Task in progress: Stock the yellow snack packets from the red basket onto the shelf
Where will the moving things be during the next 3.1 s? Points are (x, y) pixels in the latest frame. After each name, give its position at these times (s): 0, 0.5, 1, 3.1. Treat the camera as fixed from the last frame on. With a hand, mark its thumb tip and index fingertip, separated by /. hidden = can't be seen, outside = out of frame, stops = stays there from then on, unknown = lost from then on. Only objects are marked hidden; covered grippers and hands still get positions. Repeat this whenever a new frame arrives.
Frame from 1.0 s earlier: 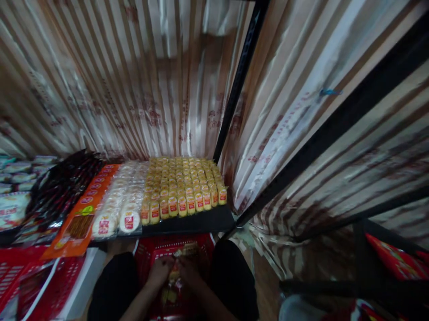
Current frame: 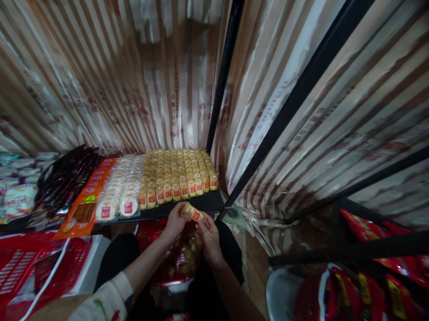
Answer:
yellow snack packet with red label: (192, 212) (207, 194) (216, 185) (213, 181)
left hand: (192, 213)/(190, 205) (206, 193)/(205, 186) (214, 187)/(216, 181) (212, 152)/(215, 161)
right hand: (198, 218)/(200, 213) (207, 208)/(210, 197) (212, 204)/(216, 191) (211, 197)/(216, 185)

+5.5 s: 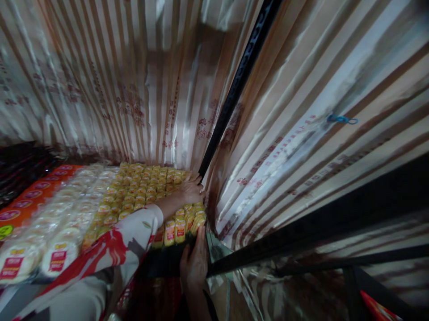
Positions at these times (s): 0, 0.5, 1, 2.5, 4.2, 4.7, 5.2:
yellow snack packet with red label: hidden hidden hidden hidden hidden (116, 318) outside
right hand: (191, 247)/(201, 229) (191, 248)/(200, 229) (192, 248)/(201, 228) (196, 230)/(206, 218) unknown

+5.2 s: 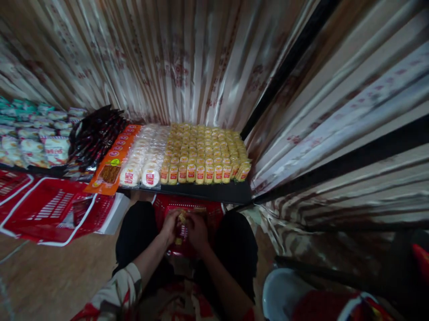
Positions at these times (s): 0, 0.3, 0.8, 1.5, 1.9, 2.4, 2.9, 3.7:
yellow snack packet with red label: (183, 218) (191, 212) (213, 196) (226, 179) (234, 174) stops
right hand: (188, 222)/(184, 216) (194, 219)/(195, 211) (220, 207)/(220, 197) (240, 184)/(244, 170) (245, 185)/(249, 172) (245, 186)/(247, 171) stops

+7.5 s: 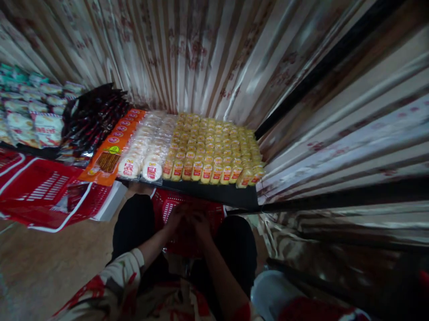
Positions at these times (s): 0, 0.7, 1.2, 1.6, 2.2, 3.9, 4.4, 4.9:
yellow snack packet with red label: (188, 217) (201, 213) (214, 212) (233, 183) (235, 178) stops
left hand: (188, 211)/(185, 206) (202, 226)/(195, 216) (217, 219)/(213, 214) (232, 190)/(231, 188) (234, 185)/(232, 176) unknown
right hand: (191, 216)/(190, 213) (208, 220)/(212, 209) (221, 216)/(220, 205) (241, 206)/(237, 194) (241, 199)/(238, 187) unknown

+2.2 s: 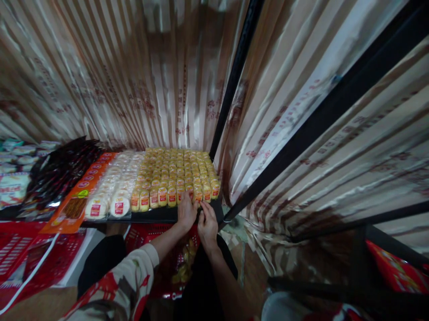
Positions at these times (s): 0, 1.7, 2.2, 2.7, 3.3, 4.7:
yellow snack packet with red label: hidden hidden (164, 253) (162, 254) (162, 251) (189, 197)

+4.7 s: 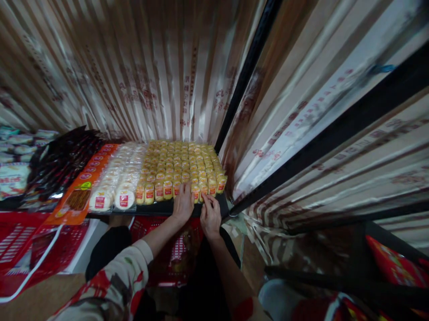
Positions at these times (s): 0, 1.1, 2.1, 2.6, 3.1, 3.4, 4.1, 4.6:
left hand: (192, 193)/(192, 182) (191, 198)/(194, 193) (193, 199)/(195, 194) (193, 201)/(197, 196) (193, 204)/(198, 197) (184, 213)/(190, 204) (172, 210)/(176, 197) (168, 219)/(173, 203)
right hand: (206, 206)/(202, 194) (204, 206)/(201, 193) (207, 193)/(210, 184) (205, 194)/(210, 186) (204, 193)/(211, 186) stops

